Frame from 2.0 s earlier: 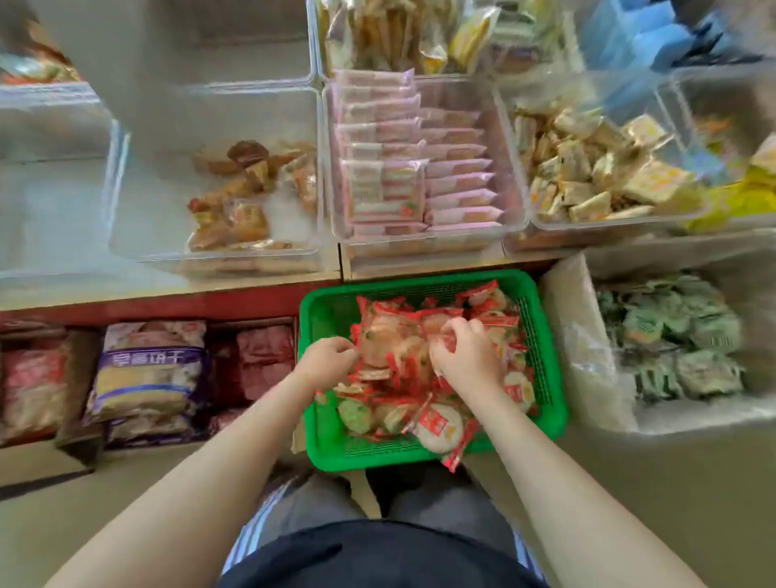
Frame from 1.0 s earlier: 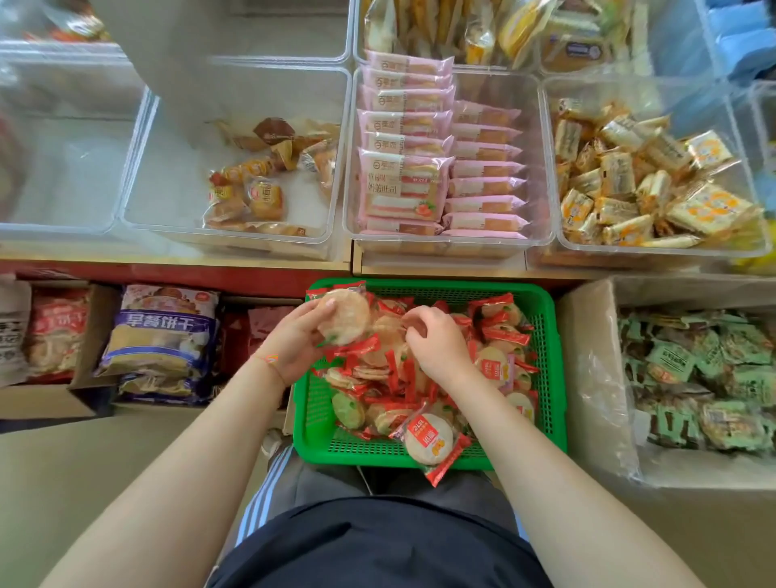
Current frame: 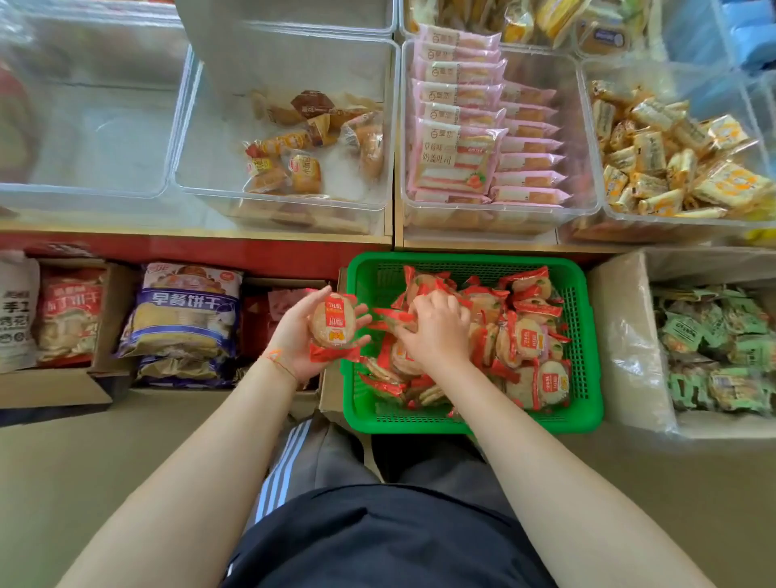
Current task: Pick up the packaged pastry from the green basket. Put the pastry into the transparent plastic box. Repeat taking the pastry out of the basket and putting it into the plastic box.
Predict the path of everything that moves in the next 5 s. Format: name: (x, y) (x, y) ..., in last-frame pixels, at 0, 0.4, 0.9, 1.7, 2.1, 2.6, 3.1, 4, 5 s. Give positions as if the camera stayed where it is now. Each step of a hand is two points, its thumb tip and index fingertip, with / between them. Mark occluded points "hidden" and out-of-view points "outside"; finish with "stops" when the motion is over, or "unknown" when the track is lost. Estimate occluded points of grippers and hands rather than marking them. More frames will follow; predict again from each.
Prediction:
round pastry in red-edged wrapper: (333, 324) (233, 313) (127, 245) outside (36, 191) (5, 187) (18, 190) hidden hidden
round pastry in red-edged wrapper: (398, 323) (130, 349) (72, 229) outside outside outside (19, 178) (25, 190) (25, 190)
left hand: (330, 288)/(358, 303) (231, 278)/(254, 299) (107, 214)/(127, 222) outside (9, 170)/(36, 181) outside (0, 189)/(19, 177) (51, 122)/(42, 139) (422, 318)/(409, 295)
right hand: (398, 322)/(412, 316) (193, 341)/(237, 334) (186, 218)/(197, 215) (46, 93)/(63, 97) (72, 156)/(74, 139) (50, 176)/(23, 179) (49, 171)/(59, 181) (107, 128)/(107, 123) (431, 306)/(442, 295)

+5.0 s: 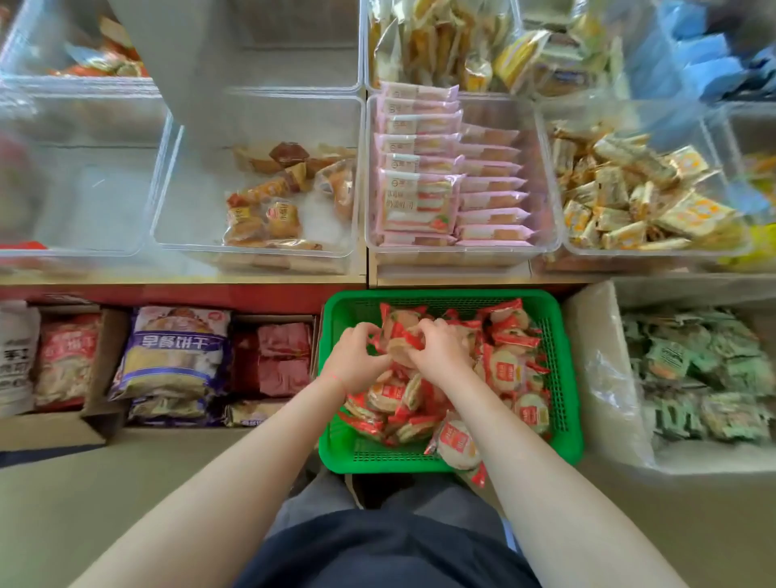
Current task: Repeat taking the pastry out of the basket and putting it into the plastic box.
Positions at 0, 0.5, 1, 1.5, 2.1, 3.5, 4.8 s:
round pastry in red-edged wrapper: hidden (373, 355) (363, 361) (369, 364) (370, 349) outside outside
round pastry in red-edged wrapper: hidden (416, 349) (416, 349) (420, 361) (409, 340) (75, 349) (77, 257)
left hand: (391, 358)/(381, 334) (383, 356)/(382, 351) (375, 359)/(373, 354) (381, 355)/(377, 355) (384, 335)/(381, 339) outside/(33, 330) outside/(7, 207)
right hand: (403, 344)/(416, 332) (424, 324)/(420, 320) (410, 368)/(425, 348) (441, 355)/(425, 335) (442, 323)/(427, 328) (46, 325)/(74, 320) (80, 241)/(81, 250)

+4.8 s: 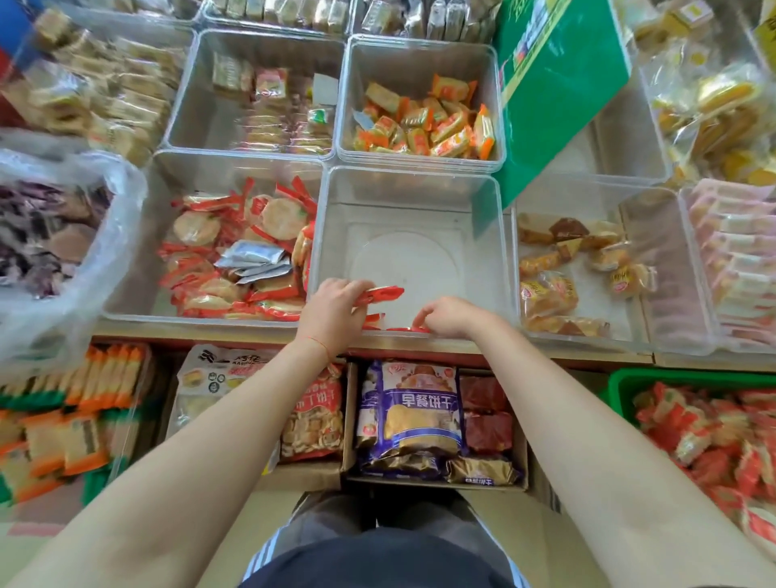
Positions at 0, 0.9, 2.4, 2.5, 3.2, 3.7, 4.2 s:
round pastry in red-edged wrapper: (378, 297) (373, 317) (484, 355) (484, 355) hidden hidden hidden
round pastry in red-edged wrapper: hidden hidden hidden (738, 496) (744, 488) (732, 471) (743, 437)
left hand: (362, 304)/(370, 284) (374, 309)/(376, 302) (725, 470)/(711, 472) (729, 472)/(718, 478) (757, 474)/(732, 466) (719, 442)/(724, 459) (727, 433)/(717, 430)
right hand: (433, 320)/(414, 324) (420, 312)/(414, 319) (744, 458)/(735, 462) (746, 481)/(741, 482) (770, 481)/(743, 437) (761, 470)/(761, 460) outside

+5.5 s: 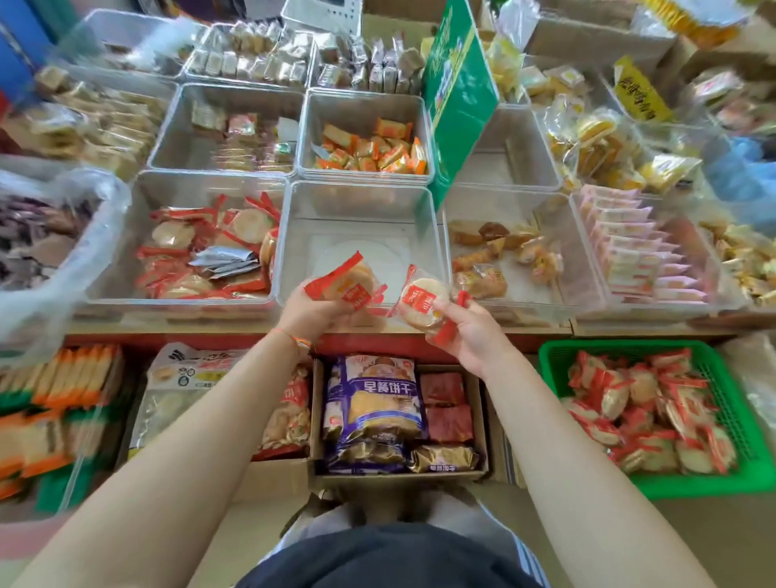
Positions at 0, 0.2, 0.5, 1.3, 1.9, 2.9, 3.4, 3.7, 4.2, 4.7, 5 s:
round pastry in red-edged wrapper: (347, 285) (333, 266) (348, 260) (356, 269) (404, 252) (389, 302) hidden hidden hidden hidden hidden
round pastry in red-edged wrapper: (424, 303) (423, 264) (396, 274) (395, 305) (412, 301) stops
round pastry in red-edged wrapper: hidden hidden hidden hidden hidden hidden hidden hidden (625, 404) (647, 383) (603, 387)
left hand: (356, 313)/(346, 291) (340, 282)/(329, 271) (339, 273)/(336, 267) (352, 280)/(348, 269) (381, 295)/(373, 282) (374, 280)/(372, 284) (442, 334)/(432, 343) (519, 352)/(515, 358) (610, 384)/(603, 389) (636, 387)/(625, 386) (598, 394)/(581, 387)
right hand: (434, 303)/(434, 296) (430, 266)/(431, 256) (403, 271)/(395, 264) (404, 299)/(399, 302) (409, 250)/(410, 246) (391, 279)/(392, 288) (465, 332)/(462, 346) (551, 358)/(546, 361) (623, 400)/(614, 393) (644, 369)/(626, 346) (625, 395)/(608, 373)

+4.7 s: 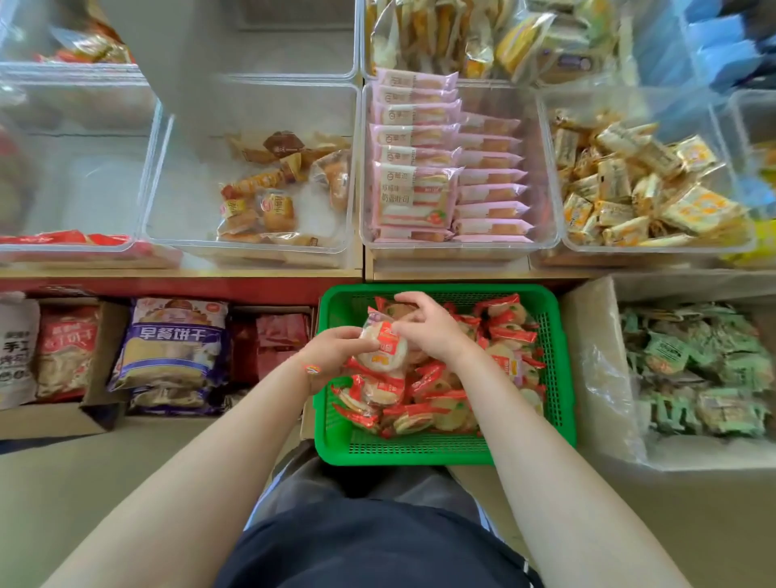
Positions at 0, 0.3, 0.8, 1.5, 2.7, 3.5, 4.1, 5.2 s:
round pastry in red-edged wrapper: (382, 344) (354, 345) (344, 330) (256, 318) outside outside hidden hidden
round pastry in red-edged wrapper: hidden (405, 347) (400, 324) (303, 319) outside (14, 233) (7, 237) hidden
left hand: (380, 347)/(382, 344) (352, 352)/(347, 342) (341, 332)/(337, 330) (254, 311)/(260, 309) outside outside outside (2, 219)/(19, 228)
right hand: (394, 325)/(394, 296) (408, 351)/(409, 323) (393, 309)/(412, 318) (296, 308)/(313, 298) (11, 228)/(14, 225) (24, 211)/(19, 226) (2, 207)/(16, 224) (31, 228)/(58, 227)

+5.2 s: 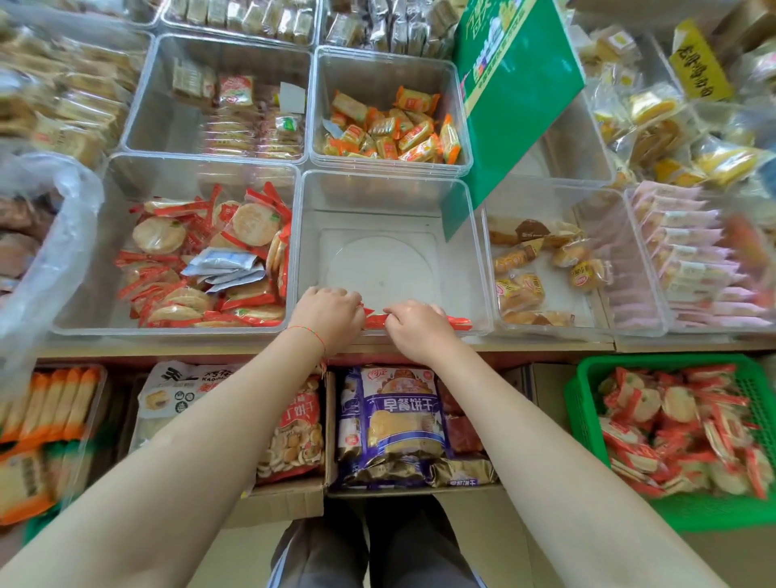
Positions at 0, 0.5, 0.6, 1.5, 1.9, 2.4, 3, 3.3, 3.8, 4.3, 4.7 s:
round pastry in red-edged wrapper: hidden hidden hidden (663, 418) (674, 405) (633, 416) (621, 419) (646, 411) (710, 395) (631, 353) (396, 262)
round pastry in red-edged wrapper: hidden hidden hidden (693, 386) (693, 386) (649, 397) (661, 411) (715, 389) (759, 398) (730, 361) (479, 272)
left hand: (360, 303)/(351, 309) (473, 326)/(466, 333) (514, 351)/(507, 358) (664, 417)/(662, 423) (679, 387)/(672, 400) (643, 404)/(630, 407) (625, 404)/(620, 411) (646, 395)/(644, 403) (743, 385)/(710, 385) (652, 340)/(638, 341) (408, 263)/(401, 262)
right hand: (391, 312)/(384, 308) (504, 335)/(501, 347) (546, 348)/(543, 359) (669, 416)/(663, 399) (672, 402)/(668, 399) (646, 400)/(642, 372) (661, 413)/(660, 410) (696, 407)/(702, 407) (750, 388)/(726, 380) (713, 346)/(702, 330) (484, 281)/(498, 266)

